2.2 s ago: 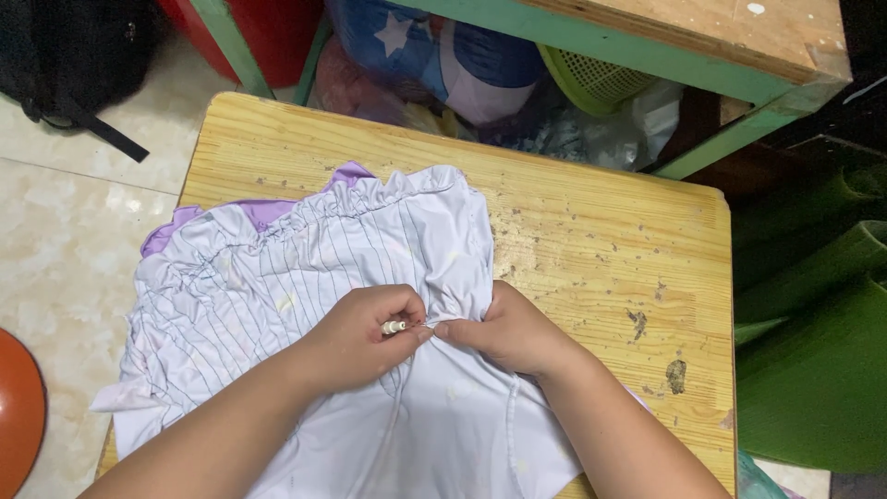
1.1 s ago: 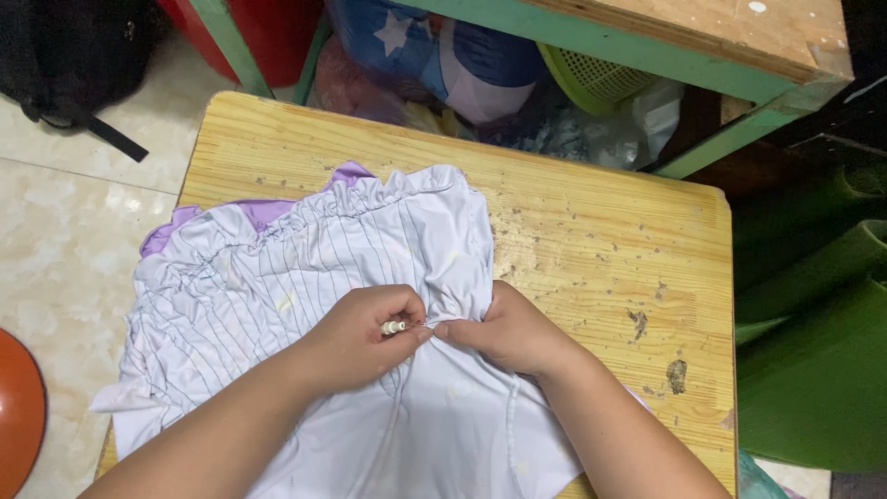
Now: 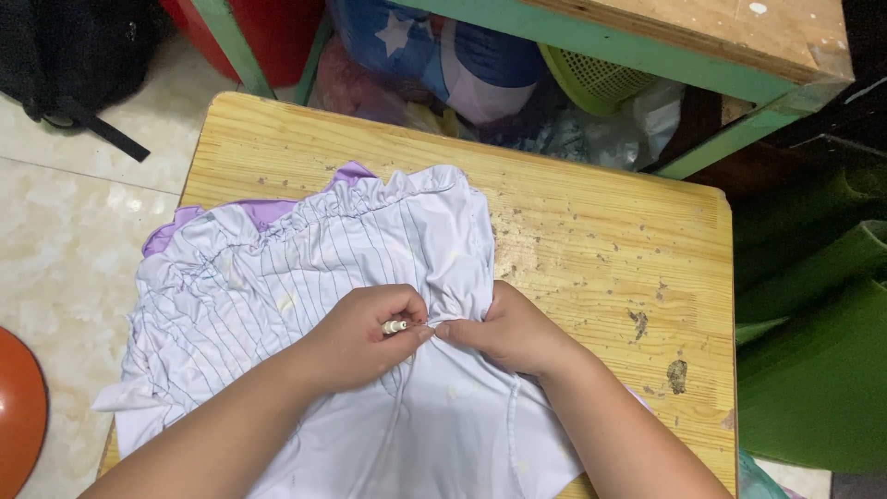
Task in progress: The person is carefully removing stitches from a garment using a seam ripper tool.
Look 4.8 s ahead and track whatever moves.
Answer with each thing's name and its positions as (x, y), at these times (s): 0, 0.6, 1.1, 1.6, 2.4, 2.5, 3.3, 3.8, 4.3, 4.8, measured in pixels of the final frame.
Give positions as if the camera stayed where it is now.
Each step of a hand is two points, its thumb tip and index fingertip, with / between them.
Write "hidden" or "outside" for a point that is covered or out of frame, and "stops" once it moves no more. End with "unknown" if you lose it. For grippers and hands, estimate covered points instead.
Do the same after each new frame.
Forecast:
seam ripper with white handle: (401, 326) (401, 326) (383, 312) (419, 331) (431, 332) (433, 334) (426, 331) stops
left hand: (421, 331)/(422, 334) (422, 330)/(423, 333) (414, 316)/(414, 301) (408, 331)/(416, 339) (404, 341)/(421, 336) (409, 342)/(425, 336) (400, 342)/(419, 330) stops
right hand: (441, 330)/(432, 302) (443, 331)/(434, 301) (446, 328)/(436, 298) (453, 327)/(446, 306) stops

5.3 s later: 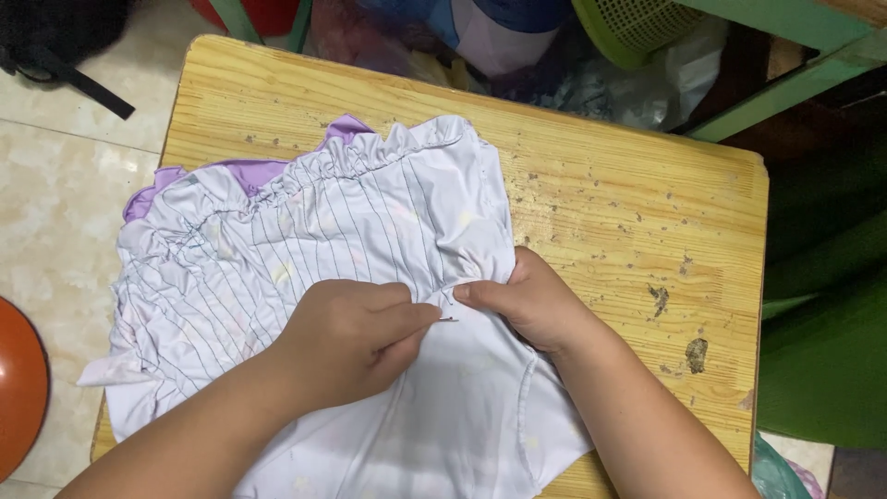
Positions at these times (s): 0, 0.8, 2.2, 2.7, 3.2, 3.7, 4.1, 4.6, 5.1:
seam ripper with white handle: (441, 319) (444, 313) (425, 290) stops
left hand: (410, 320)/(434, 317) (417, 318)/(438, 314) (412, 297)/(427, 286) stops
right hand: (457, 295)/(457, 287) (457, 293)/(457, 288) (453, 291)/(441, 275) stops

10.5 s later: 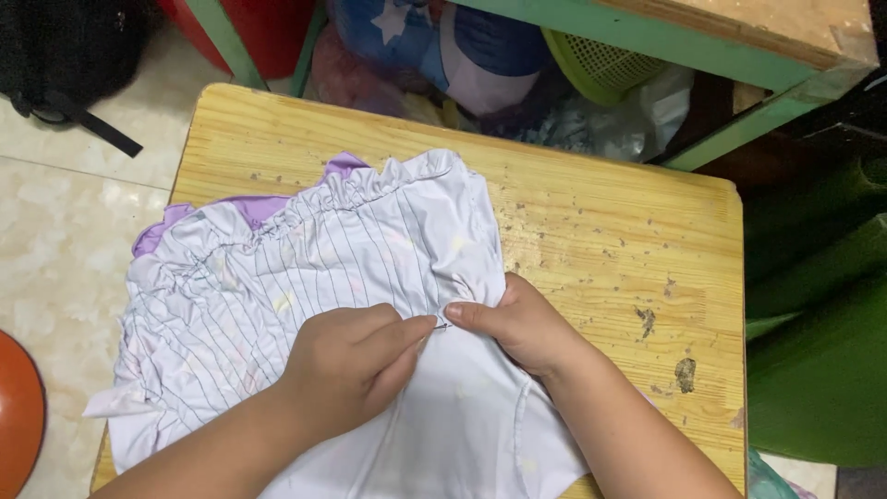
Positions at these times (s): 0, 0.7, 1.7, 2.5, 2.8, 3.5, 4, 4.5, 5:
left hand: (411, 336)/(428, 328) (403, 333)/(420, 327) (407, 339)/(429, 331) (404, 327)/(425, 322) stops

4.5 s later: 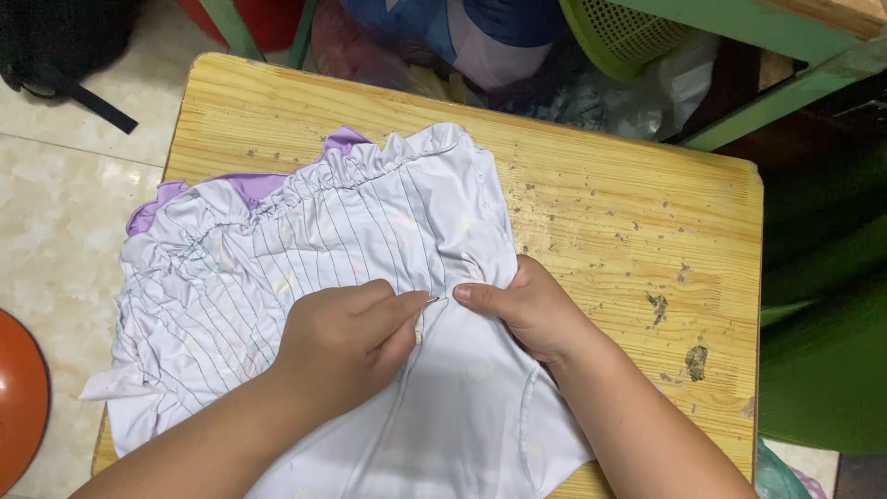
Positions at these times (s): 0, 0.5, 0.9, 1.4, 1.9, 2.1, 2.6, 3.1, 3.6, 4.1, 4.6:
left hand: (400, 307)/(422, 305) (403, 310)/(428, 303) (406, 309)/(431, 298) (415, 315)/(435, 299) (410, 304)/(429, 291) (409, 304)/(428, 291) (407, 299)/(424, 285) (408, 300)/(425, 286) (407, 301)/(425, 288) (403, 310)/(428, 299) (401, 313)/(423, 306)
right hand: (457, 294)/(447, 272) (456, 295)/(444, 271) (453, 298)/(445, 285) (452, 300)/(442, 284) (443, 309)/(435, 292) (438, 318)/(431, 292) (454, 306)/(443, 275) (454, 302)/(444, 275) (454, 302)/(443, 276) (460, 296)/(447, 270) (460, 297)/(448, 262)

